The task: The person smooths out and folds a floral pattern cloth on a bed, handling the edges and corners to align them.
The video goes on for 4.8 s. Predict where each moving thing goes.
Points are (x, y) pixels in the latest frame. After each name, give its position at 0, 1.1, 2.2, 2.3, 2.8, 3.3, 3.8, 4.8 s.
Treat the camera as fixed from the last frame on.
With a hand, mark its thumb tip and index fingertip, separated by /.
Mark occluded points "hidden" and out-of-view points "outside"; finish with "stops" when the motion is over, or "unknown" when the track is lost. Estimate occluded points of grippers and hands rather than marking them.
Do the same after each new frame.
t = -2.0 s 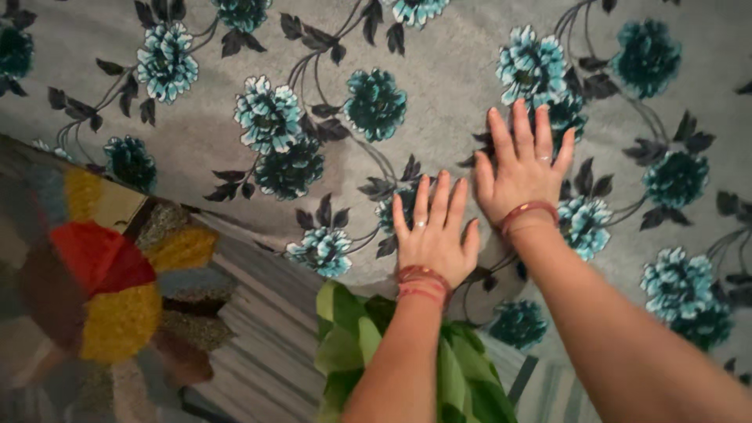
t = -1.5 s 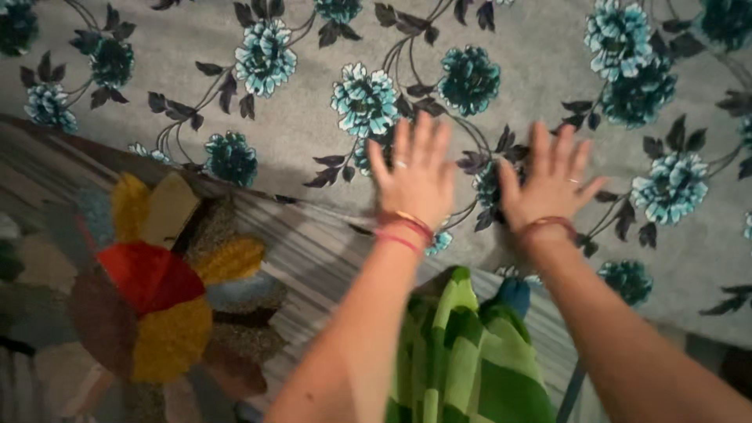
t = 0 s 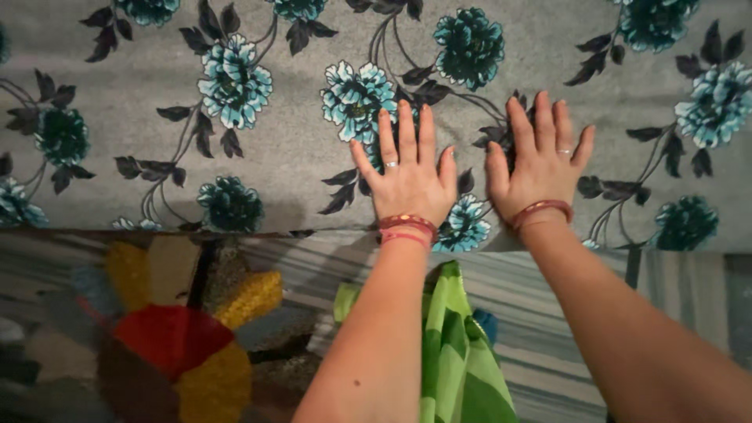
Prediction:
grey bedsheet with teal flowers: (388, 118) (398, 124) (390, 128) (389, 131) (389, 136) (388, 136) (387, 135) (374, 145)
left hand: (448, 150)/(423, 107) (414, 225)/(404, 199) (368, 229)/(368, 224) (363, 233)/(371, 225) (375, 232)/(379, 230) (376, 237)/(355, 236) (371, 217)/(377, 223) (325, 226)/(357, 175)
right hand: (491, 148)/(513, 102) (467, 245)/(489, 205) (460, 229)/(461, 233) (462, 236)/(457, 232) (457, 232)/(455, 229) (461, 234)/(461, 247) (478, 218)/(462, 216) (530, 213)/(492, 170)

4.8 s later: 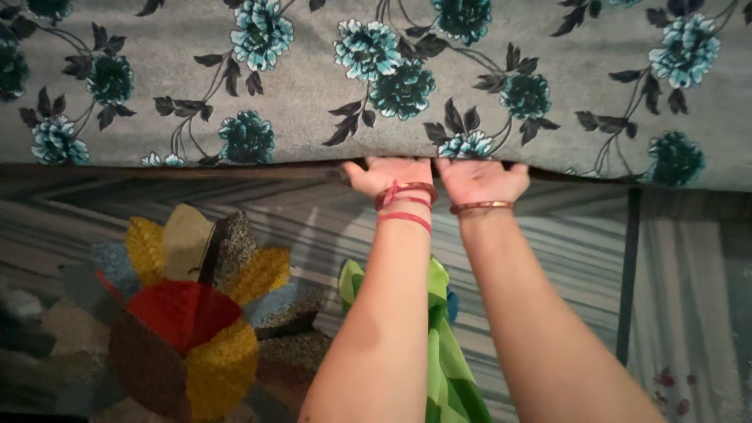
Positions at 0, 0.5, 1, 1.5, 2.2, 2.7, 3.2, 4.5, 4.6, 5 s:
grey bedsheet with teal flowers: (382, 85) (383, 88) (385, 75) (380, 72) (351, 53) (329, 9) outside outside outside outside
left hand: (337, 160)/(366, 119) (331, 145)/(353, 116) (340, 124)/(308, 116) (416, 129)/(392, 84) (388, 76)/(360, 31) (380, 78)/(358, 29) outside outside outside outside
right hand: (522, 143)/(487, 107) (515, 147)/(498, 124) (511, 130)/(534, 111) (432, 142)/(458, 91) (409, 69)/(424, 26) (381, 29)/outside (383, 33)/outside outside outside outside

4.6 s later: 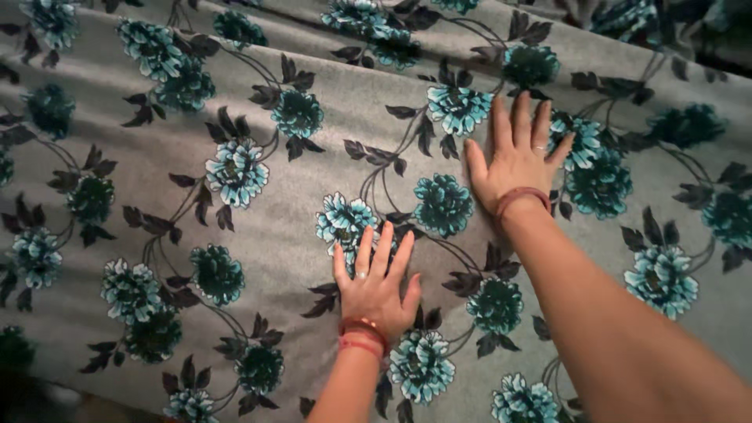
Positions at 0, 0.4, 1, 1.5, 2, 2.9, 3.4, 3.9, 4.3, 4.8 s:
grey bedsheet with teal flowers: (382, 197) (381, 178) (405, 112) (409, 106) (403, 104) (373, 61) (371, 31) outside outside outside
left hand: (416, 276)/(408, 234) (422, 238)/(405, 193) (437, 82)/(421, 36) (444, 50)/outside (448, 17)/outside (447, 38)/outside (445, 22)/outside (442, 22)/outside (444, 24)/outside (442, 21)/outside
right hand: (469, 146)/(499, 98) (470, 131)/(502, 83) (472, 107)/(504, 58) (476, 85)/(513, 28) (486, 48)/outside outside outside outside outside outside

